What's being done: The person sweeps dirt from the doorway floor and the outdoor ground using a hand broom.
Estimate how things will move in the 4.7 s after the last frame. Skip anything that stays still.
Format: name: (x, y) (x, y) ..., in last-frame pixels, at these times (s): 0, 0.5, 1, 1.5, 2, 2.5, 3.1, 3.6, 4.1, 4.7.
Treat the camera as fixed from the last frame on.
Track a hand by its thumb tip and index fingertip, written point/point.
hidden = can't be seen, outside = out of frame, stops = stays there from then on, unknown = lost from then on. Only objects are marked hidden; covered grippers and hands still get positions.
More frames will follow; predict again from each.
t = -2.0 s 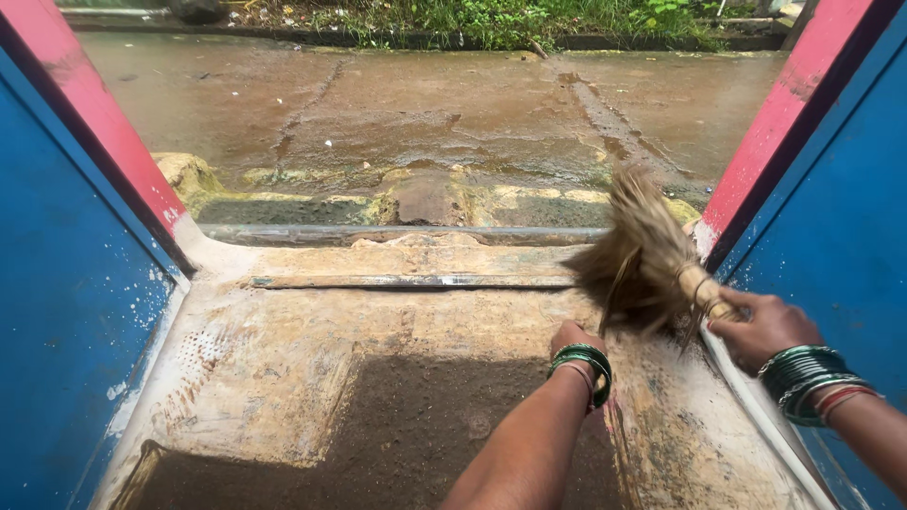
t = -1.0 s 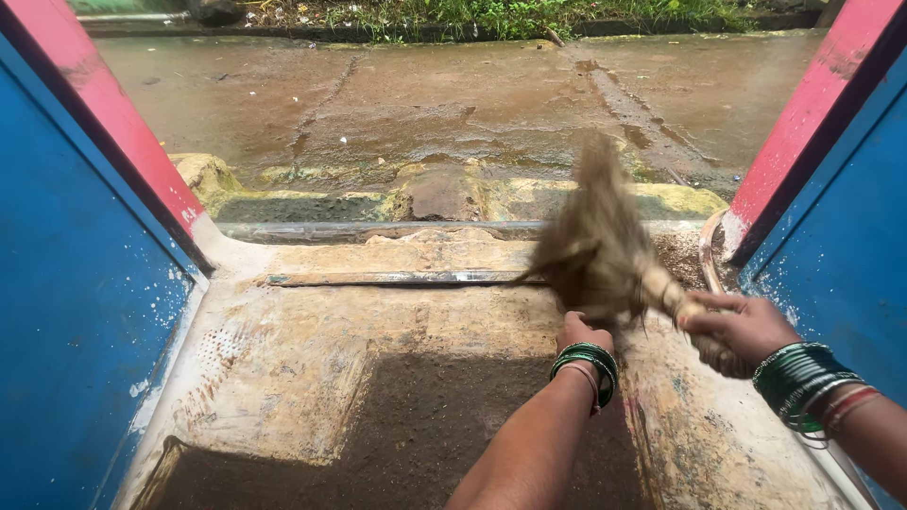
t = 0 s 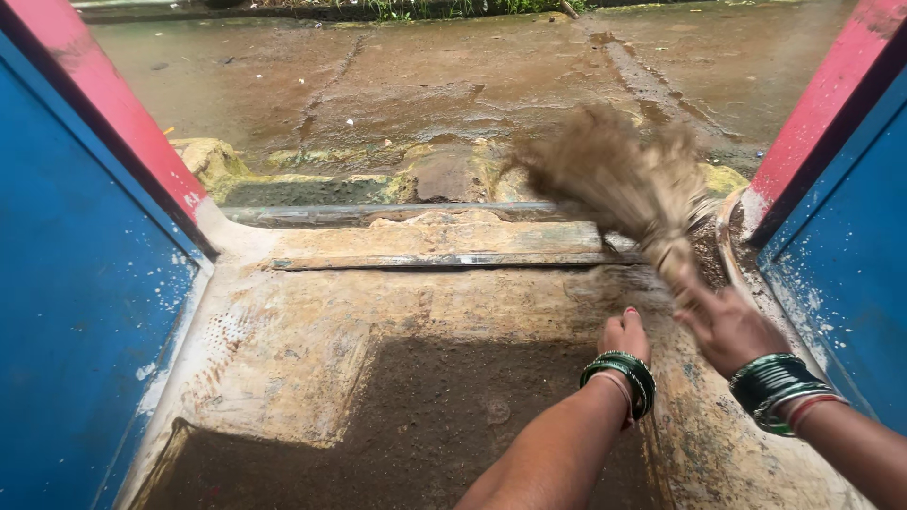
straw hand broom: (641, 201) (621, 277) (621, 277) (621, 277) (621, 277) (611, 279) (603, 320) (685, 345) (756, 214) (693, 336)
white and orange hose: (740, 283) (770, 342) (773, 327) (720, 327) (689, 330) (674, 325) (637, 299) (553, 289) (560, 294) (569, 293)
left hand: (630, 309)/(629, 325) (673, 369)/(653, 363) (675, 376)/(658, 369) (689, 363)/(689, 380) (706, 356)/(695, 371) (696, 359)/(649, 334) (667, 318)/(654, 331) (573, 301)/(562, 305) (571, 318)/(562, 312) (579, 328)/(559, 290)
right hand: (682, 316)/(683, 281) (798, 415)/(790, 378) (781, 377)/(806, 370) (710, 364)/(731, 368) (704, 340)/(692, 344) (674, 364)/(668, 346) (761, 422)/(726, 363) (756, 417)/(753, 362) (708, 375)/(722, 330) (682, 442)/(701, 428)

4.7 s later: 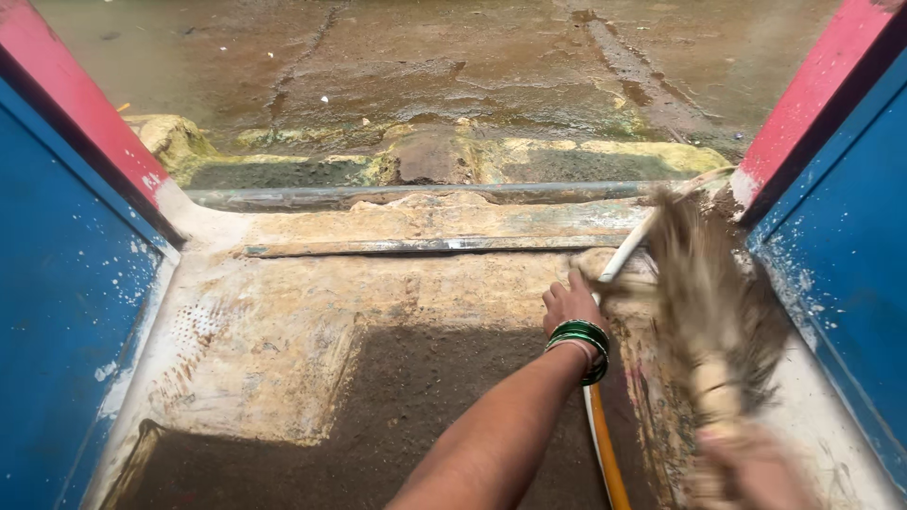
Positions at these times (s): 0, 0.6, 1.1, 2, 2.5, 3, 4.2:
straw hand broom: (709, 326) (696, 184) (665, 243) (670, 174) (696, 269) (699, 173) (649, 202)
white and orange hose: (604, 283) (657, 409) stops
left hand: (592, 317)/(571, 277) (583, 300)/(575, 297) (614, 306)/(614, 323) (637, 225)/(647, 229) (650, 215)/(646, 213) (635, 242)/(630, 245) (639, 265)/(654, 286)
right hand: (694, 433)/(711, 418) (696, 280)/(706, 252) (630, 295)/(632, 291) (666, 237)/(662, 239) (653, 300)/(672, 279) (682, 272)/(688, 256) (655, 297)/(685, 266)

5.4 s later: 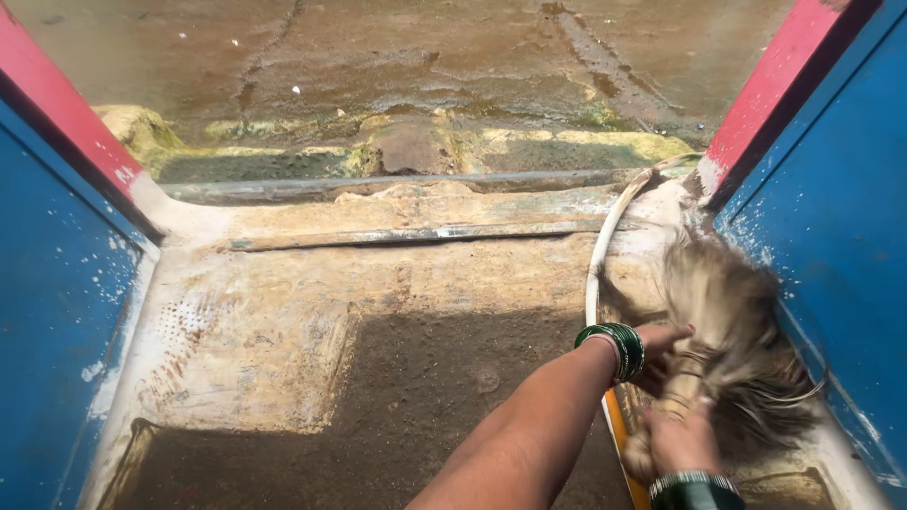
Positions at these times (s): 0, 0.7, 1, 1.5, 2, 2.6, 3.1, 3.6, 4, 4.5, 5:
straw hand broom: (709, 343) (663, 240) (680, 314) (613, 160) (653, 300) (630, 178) (631, 156) (632, 165) (620, 198) (659, 277) (610, 160)
left hand: (686, 325)/(680, 350) (633, 263)/(638, 283) (647, 324)/(638, 345) (596, 212)/(609, 231) (622, 309)/(617, 338) (614, 231)/(623, 247) (605, 223)/(618, 229) (604, 238)/(619, 255) (609, 238)/(631, 249) (654, 292)/(652, 310) (579, 224)/(604, 243)
right hand: (658, 401)/(677, 376) (642, 328)/(677, 304) (627, 369)/(680, 351) (613, 236)/(621, 215) (617, 357)/(633, 343) (625, 274)/(662, 240) (630, 232)/(650, 211) (631, 245)/(637, 235) (628, 265)/(645, 243) (625, 361)/(651, 332) (626, 248)/(641, 216)

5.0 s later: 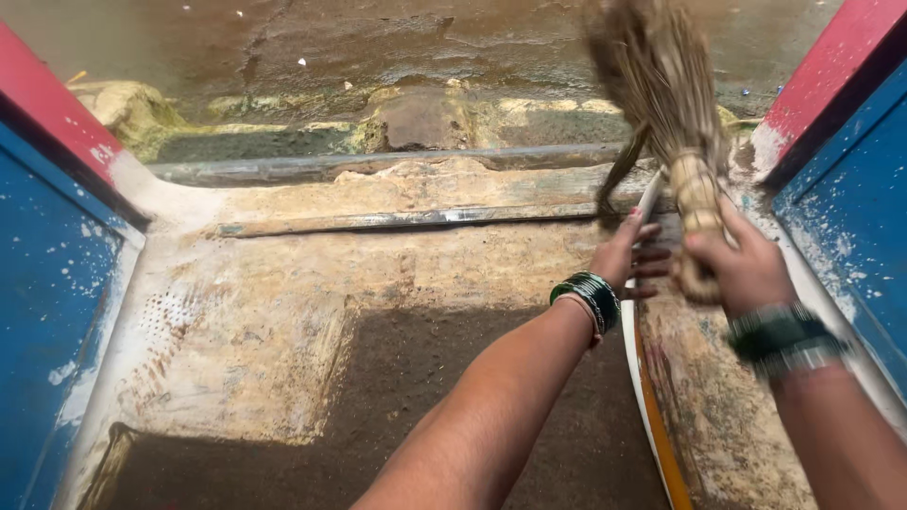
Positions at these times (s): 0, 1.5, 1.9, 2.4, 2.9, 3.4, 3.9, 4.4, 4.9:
straw hand broom: (677, 127) (745, 86) (779, 115) (710, 139) (756, 120) (779, 120) (749, 93) (757, 119) (719, 164)
left hand: (634, 208)/(662, 230) (656, 221)/(670, 243) (689, 213)/(693, 224) (677, 213)/(685, 220) (730, 225)/(713, 216) (707, 220)/(689, 212) (685, 210)/(671, 216) (684, 208)/(678, 219) (691, 216)/(692, 228)
right hand: (694, 237)/(712, 197) (739, 231)/(756, 208) (751, 216)/(783, 188) (731, 205)/(734, 195) (724, 225)/(745, 203) (740, 230)/(771, 214) (737, 208)/(781, 173) (721, 234)/(763, 207) (715, 231)/(734, 206)

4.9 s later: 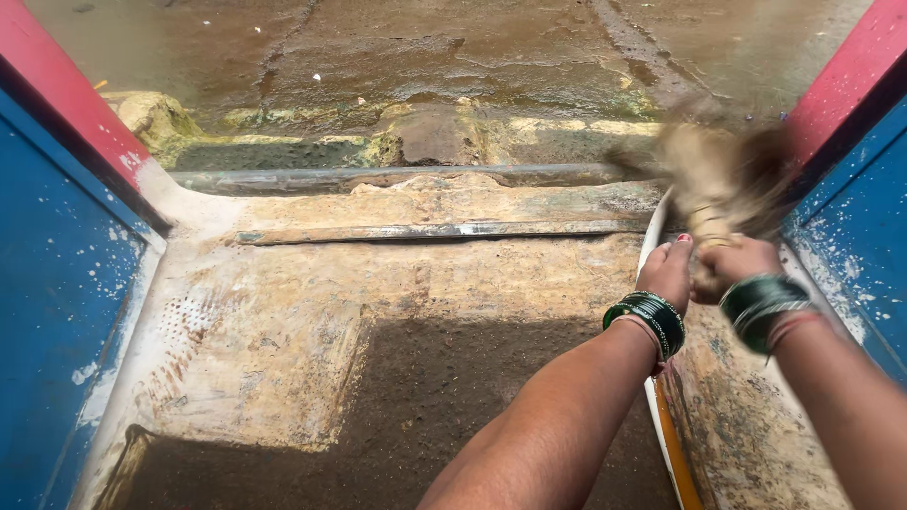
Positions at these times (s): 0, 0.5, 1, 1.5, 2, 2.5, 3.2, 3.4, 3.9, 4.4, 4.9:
straw hand broom: (713, 187) (667, 168) (708, 195) (740, 301) (798, 417) (735, 232) (733, 254) (699, 194) (627, 205) (583, 255) (619, 265)
white and orange hose: (646, 255) (646, 255) (646, 255) (646, 255) (646, 255) (646, 255) (646, 255) (646, 255) (646, 255) (652, 334) (887, 296)
left hand: (687, 236)/(687, 248) (673, 245)/(683, 256) (681, 267)/(686, 294) (743, 372)/(723, 360) (748, 443)/(709, 436) (724, 273)/(702, 272) (746, 300)/(706, 300) (692, 253)/(667, 265) (671, 281)/(639, 282) (635, 325)/(588, 313) (672, 338)/(620, 319)
right hand: (709, 251)/(727, 228) (703, 248)/(705, 232) (714, 314)/(740, 277) (691, 414)/(742, 369) (674, 431)/(775, 467) (714, 300)/(726, 274) (676, 349)/(705, 323) (696, 317)/(741, 264) (661, 318)/(678, 279) (644, 367)/(640, 347) (886, 360)/(858, 316)

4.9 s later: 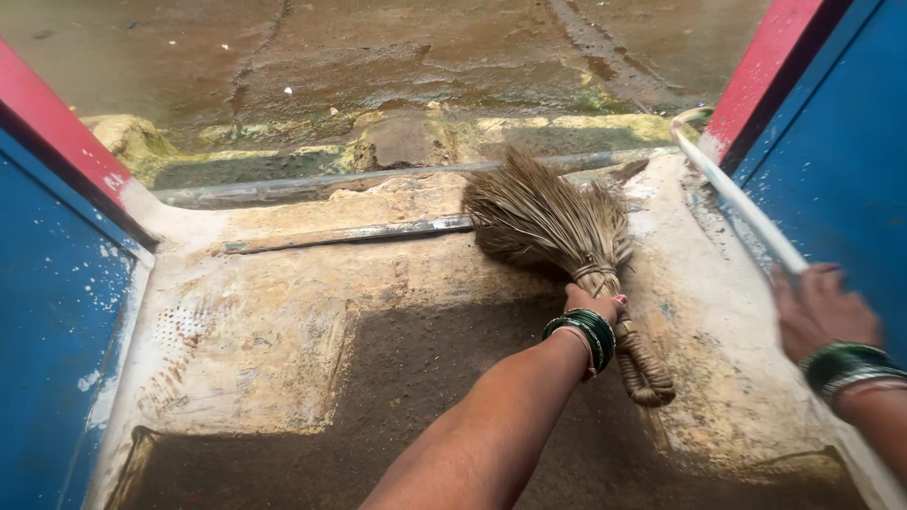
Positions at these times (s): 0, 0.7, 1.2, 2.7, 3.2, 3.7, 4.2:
straw hand broom: (574, 244) (612, 245) (633, 250) (616, 190) (504, 206) (538, 223) (499, 284)
white and orange hose: (777, 244) (727, 307) (742, 282) (790, 331) stops
left hand: (623, 302)/(580, 292) (658, 301)/(621, 295) (681, 308)/(646, 299) (678, 241)/(656, 241) (495, 270)/(475, 265) (523, 331)/(520, 323) (524, 342)/(512, 342)
right hand: (802, 304)/(779, 269) (760, 352)/(737, 311) (776, 328)/(774, 327) (661, 224)/(681, 233) (556, 243)/(565, 263) (581, 234)/(605, 232) (591, 290)/(608, 306)

